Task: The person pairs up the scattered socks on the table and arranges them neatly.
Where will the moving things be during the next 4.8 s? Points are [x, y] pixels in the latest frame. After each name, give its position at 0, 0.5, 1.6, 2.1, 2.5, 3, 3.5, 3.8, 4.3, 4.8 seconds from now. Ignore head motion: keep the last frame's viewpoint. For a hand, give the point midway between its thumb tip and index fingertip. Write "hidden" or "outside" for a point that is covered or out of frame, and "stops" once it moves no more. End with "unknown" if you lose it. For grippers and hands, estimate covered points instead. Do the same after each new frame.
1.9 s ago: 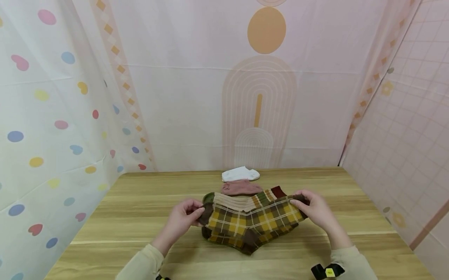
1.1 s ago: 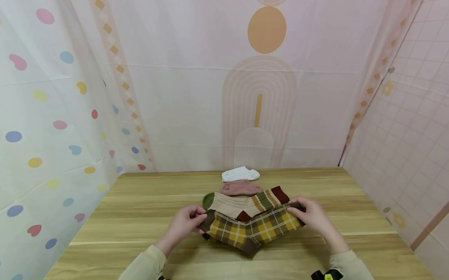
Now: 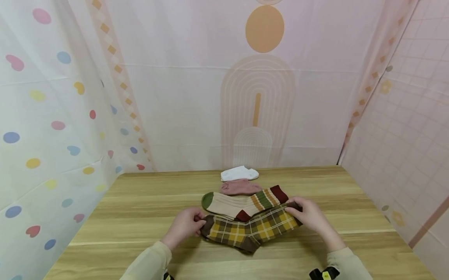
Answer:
left hand: [196, 222] [196, 213] [235, 235] [238, 247] [236, 252] [231, 256] [229, 258] [230, 258] [230, 257] [223, 248]
right hand: [274, 207] [273, 205] [274, 204] [274, 207] [274, 210] [273, 209] [273, 209] [274, 210] [273, 206] [264, 221]

